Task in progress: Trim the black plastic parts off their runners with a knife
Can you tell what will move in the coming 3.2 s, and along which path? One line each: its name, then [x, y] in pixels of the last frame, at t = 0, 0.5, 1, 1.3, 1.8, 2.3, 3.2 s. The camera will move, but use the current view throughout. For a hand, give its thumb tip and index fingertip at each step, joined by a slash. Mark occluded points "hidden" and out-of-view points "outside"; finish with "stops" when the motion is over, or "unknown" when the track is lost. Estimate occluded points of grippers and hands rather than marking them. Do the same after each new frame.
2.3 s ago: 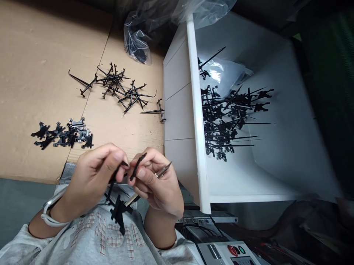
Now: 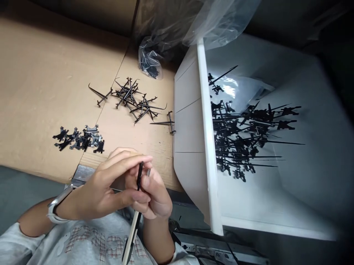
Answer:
utility knife: [136, 219] [150, 182] [156, 177] [145, 179] [142, 180] [152, 195] [149, 194]
flat black plastic part: [140, 177] [131, 164] [135, 166] [137, 181] [136, 190] [138, 198] [136, 197]
left hand: [143, 204]/[157, 158] [141, 182]/[144, 144] [132, 158]/[136, 176] [136, 164]/[136, 188] [142, 168]/[124, 191] [137, 163]/[128, 195] [149, 169]/[130, 199]
right hand: [142, 175]/[134, 178] [151, 181]/[154, 169] [152, 182]/[157, 171] [146, 185]/[142, 178] [147, 195]/[146, 179] [141, 195]/[141, 195] [139, 191]/[134, 198]

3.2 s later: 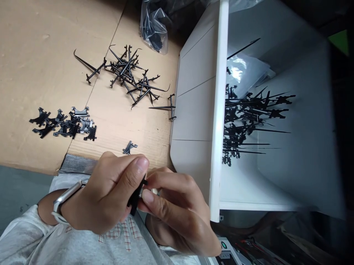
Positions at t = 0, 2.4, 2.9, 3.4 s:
flat black plastic part: [137, 195] [143, 208] stops
left hand: [153, 161]/[129, 196] [151, 174]/[130, 208] [149, 176]/[131, 206] [153, 173]/[131, 208]
right hand: [139, 186]/[137, 199] [157, 200]/[137, 212] unknown

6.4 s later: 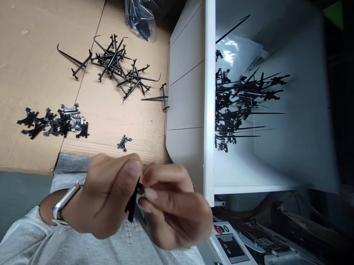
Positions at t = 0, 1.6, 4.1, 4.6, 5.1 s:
flat black plastic part: [133, 200] [136, 196] [141, 199] [141, 198] [140, 196]
left hand: [145, 163]/[128, 201] [140, 160]/[127, 197] [146, 162]/[132, 198] stops

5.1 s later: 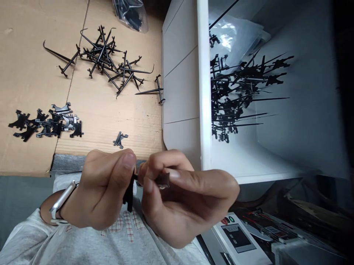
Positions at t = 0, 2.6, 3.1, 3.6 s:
flat black plastic part: [129, 193] [49, 140] stops
flat black plastic part: [120, 139] [133, 162] [134, 168] [115, 168]

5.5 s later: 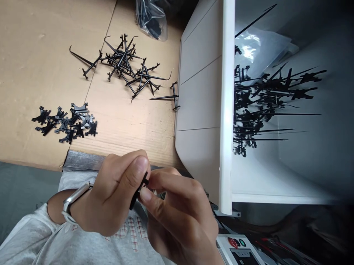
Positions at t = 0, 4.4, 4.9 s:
utility knife: [153, 191] [161, 195] [160, 188]
flat black plastic part: [139, 191] [147, 196] [147, 198]
left hand: [147, 153]/[132, 191] [154, 160]/[141, 195] [157, 163]/[140, 196]
right hand: [147, 185]/[137, 199] [143, 186]/[141, 192] unknown

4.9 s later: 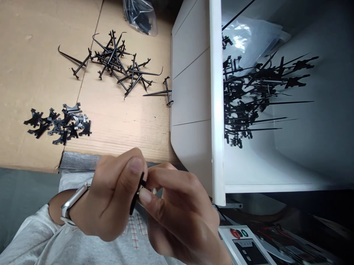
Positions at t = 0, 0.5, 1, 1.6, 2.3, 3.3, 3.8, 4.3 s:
utility knife: [151, 182] [150, 175] [148, 168] [158, 170] [169, 191] hidden hidden [155, 192]
flat black plastic part: [137, 193] [134, 189] [130, 186] hidden hidden hidden hidden hidden
bunch of flat black plastic parts: [58, 123] [58, 123] [58, 123] [67, 126] [82, 140] hidden hidden hidden
left hand: [146, 158]/[131, 192] [136, 154]/[130, 191] [128, 154]/[122, 182] [91, 131]/[78, 109] [93, 124]/[93, 134] outside unknown

